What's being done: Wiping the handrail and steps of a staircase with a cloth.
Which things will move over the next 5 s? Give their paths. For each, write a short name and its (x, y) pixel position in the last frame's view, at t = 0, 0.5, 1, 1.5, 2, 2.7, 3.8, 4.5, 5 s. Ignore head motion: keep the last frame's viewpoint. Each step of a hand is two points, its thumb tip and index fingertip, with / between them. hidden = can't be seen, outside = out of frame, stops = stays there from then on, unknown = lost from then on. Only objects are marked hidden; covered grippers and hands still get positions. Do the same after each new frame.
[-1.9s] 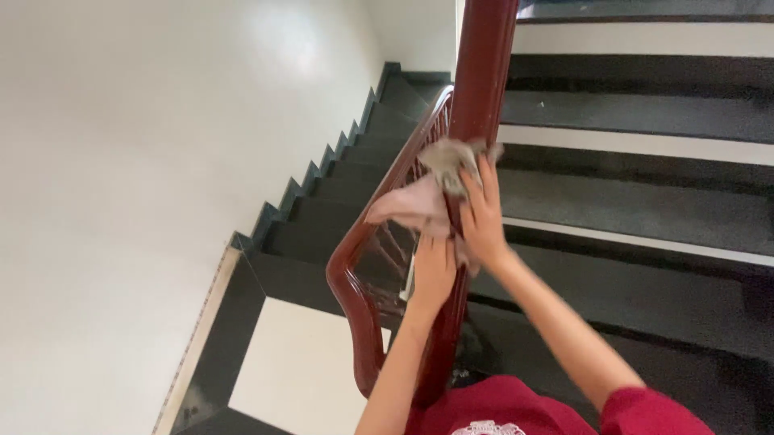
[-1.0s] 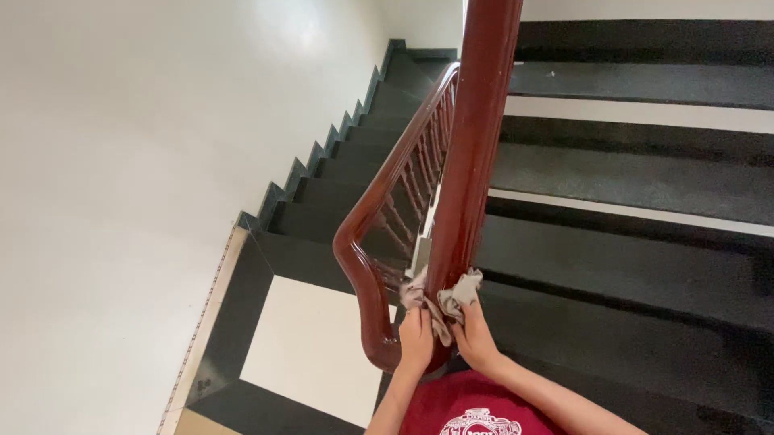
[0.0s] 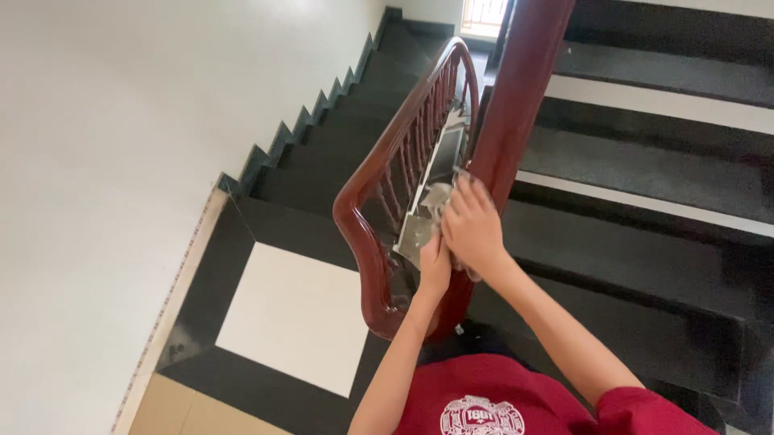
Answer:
pale pink cloth: (438, 232) (435, 265) (423, 272) (424, 257) (419, 260) (418, 287) (420, 282) (392, 283) (371, 219)
grey cloth: (443, 198) (444, 237) (447, 289) (464, 297) (466, 285) (471, 315) (460, 327) (398, 298) (369, 246)
left hand: (446, 234)/(455, 227) (436, 271)/(442, 272) (429, 296)/(438, 292) (431, 298)/(435, 292) (434, 299)/(437, 290) (416, 318)/(416, 319) (408, 312)/(413, 308) (374, 298)/(386, 288) (353, 242)/(365, 229)
right hand: (444, 214)/(449, 204) (450, 265)/(444, 243) (454, 312)/(441, 299) (455, 314)/(459, 295) (456, 307)/(462, 292) (446, 327)/(460, 315) (434, 326)/(452, 324) (377, 315)/(390, 306) (355, 259)/(368, 249)

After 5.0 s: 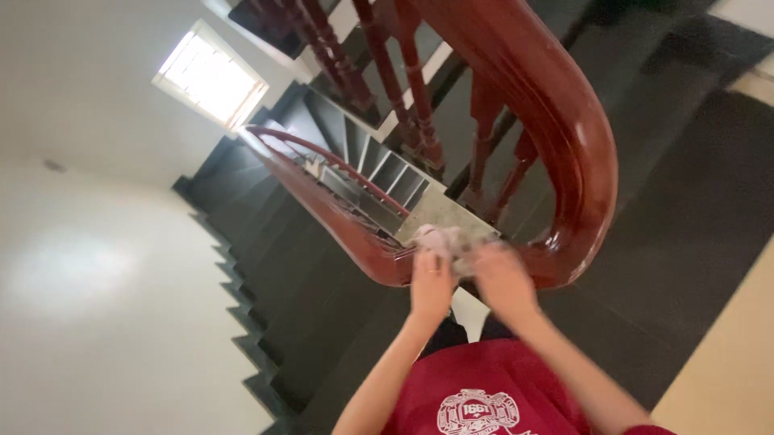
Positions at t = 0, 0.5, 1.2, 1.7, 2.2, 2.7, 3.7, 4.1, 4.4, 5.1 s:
pale pink cloth: (433, 240) (432, 238) (400, 251) (453, 228) (432, 223) (413, 242) (378, 252) (338, 235) (368, 238) (335, 218)
grey cloth: (474, 250) (464, 233) (479, 230) (490, 228) (463, 231) (443, 243) (424, 228) (373, 243) (413, 230) (350, 224)
left hand: (454, 276)/(444, 253) (441, 285)/(434, 257) (395, 248)/(394, 250) (441, 241)/(441, 235) (438, 260)/(437, 247) (415, 275)/(407, 249) (402, 270)/(388, 243) (364, 258)/(364, 243) (392, 256)/(389, 242) (338, 223)/(344, 215)
right hand: (485, 276)/(478, 253) (461, 257)/(464, 240) (413, 263)/(417, 259) (487, 239)/(494, 242) (467, 261)/(468, 245) (450, 270)/(436, 244) (421, 240)/(436, 240) (376, 257)/(381, 252) (410, 248)/(416, 246) (345, 232)/(351, 234)

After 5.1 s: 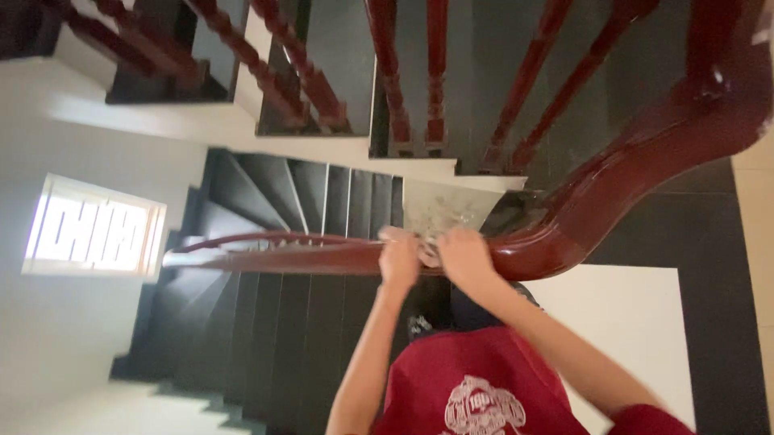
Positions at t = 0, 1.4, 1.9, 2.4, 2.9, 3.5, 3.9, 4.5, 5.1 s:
pale pink cloth: (411, 244) (474, 258) (490, 256) (434, 236) (391, 230) (385, 230) (486, 226) (505, 251) (460, 254)
grey cloth: (445, 234) (568, 220) (562, 227) (483, 255) (436, 237) (428, 242) (566, 247) (577, 253) (521, 263)
left hand: (419, 246)/(418, 235) (460, 252)/(462, 242) (485, 240)/(488, 225) (444, 252)/(442, 232) (407, 249)/(406, 231) (400, 246)/(401, 228) (496, 243)/(501, 220) (503, 242)/(504, 225) (449, 233)/(443, 240)
right hand: (447, 247)/(452, 246) (543, 244)/(561, 224) (542, 246)/(573, 226) (471, 273)/(473, 251) (418, 255)/(429, 231) (422, 255)/(425, 233) (538, 244)/(572, 234) (567, 250)/(572, 233) (523, 266)/(522, 258)

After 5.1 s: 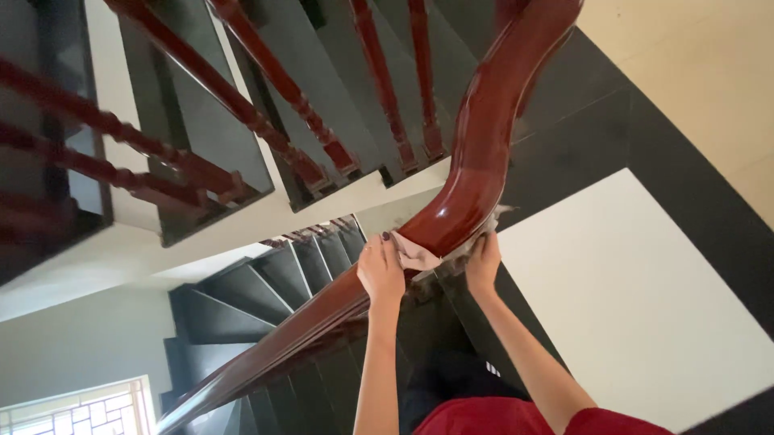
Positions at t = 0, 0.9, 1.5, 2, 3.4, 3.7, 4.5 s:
pale pink cloth: (411, 253) (403, 229) (435, 247) (474, 230) (453, 262) (465, 259) (480, 156)
grey cloth: (483, 232) (474, 214) (470, 230) (485, 242) (467, 253) (471, 245) (495, 135)
left hand: (387, 237)/(389, 248) (378, 248)/(378, 234) (449, 250)/(436, 242) (455, 227)/(446, 217) (452, 256)/(451, 250) (454, 258)/(456, 251) (492, 160)/(478, 148)
right hand: (485, 234)/(480, 227) (467, 223)/(479, 214) (470, 239)/(475, 223) (462, 237)/(462, 235) (467, 259)/(463, 253) (468, 259)/(462, 256) (500, 136)/(498, 128)

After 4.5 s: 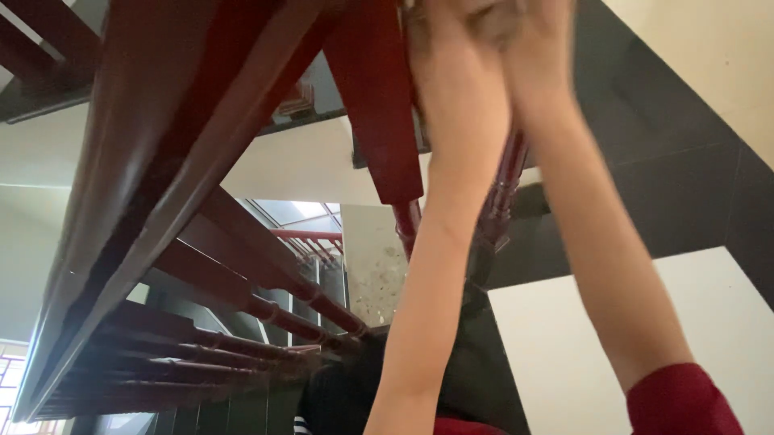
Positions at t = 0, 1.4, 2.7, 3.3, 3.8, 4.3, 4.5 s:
pale pink cloth: (453, 14) (461, 169) (448, 235) (416, 316) (267, 268) (264, 244) (242, 262)
grey cloth: (505, 17) hidden hidden hidden (302, 248) (316, 261) (305, 233)
left hand: (479, 28)/outside (445, 179)/(431, 155) (442, 238)/(435, 222) (388, 339)/(383, 321) (270, 290)/(244, 260) (267, 273)/(213, 267) (232, 277)/(196, 282)
right hand: (515, 23)/outside (455, 191)/(463, 177) (458, 253)/(460, 237) (431, 330)/(430, 309) (302, 267)/(293, 233) (302, 240)/(307, 224) (310, 250)/(308, 218)

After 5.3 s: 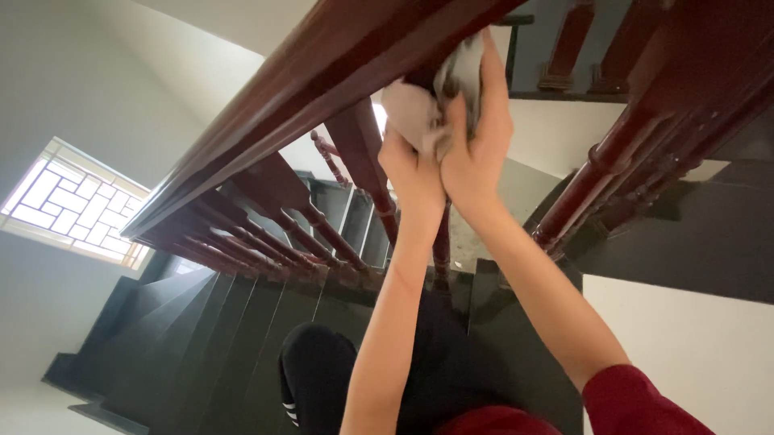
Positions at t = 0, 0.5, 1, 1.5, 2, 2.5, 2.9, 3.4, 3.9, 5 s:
pale pink cloth: (411, 114) (422, 196) (426, 253) (432, 264) (436, 256) (439, 264) (328, 173) (349, 175) (353, 171) (373, 208)
grey cloth: (461, 79) (457, 179) hidden hidden hidden (462, 277) (384, 157) (380, 167) (368, 159) (390, 176)
left hand: (429, 116)/(416, 106) (432, 196)/(434, 185) (437, 258)/(437, 264) (437, 263)/(441, 268) (430, 254)/(440, 261) (434, 262)/(443, 273) (329, 176)/(334, 168) (362, 183)/(368, 173) (355, 180)/(371, 180) (359, 193)/(365, 188)
right hand: (461, 96)/(482, 50) (454, 186)/(452, 171) (454, 248)/(449, 249) (454, 259)/(453, 254) (456, 268)/(455, 261) (463, 285)/(459, 280) (401, 186)/(407, 152) (402, 173)/(414, 137) (380, 163)/(399, 123) (379, 187)/(395, 154)

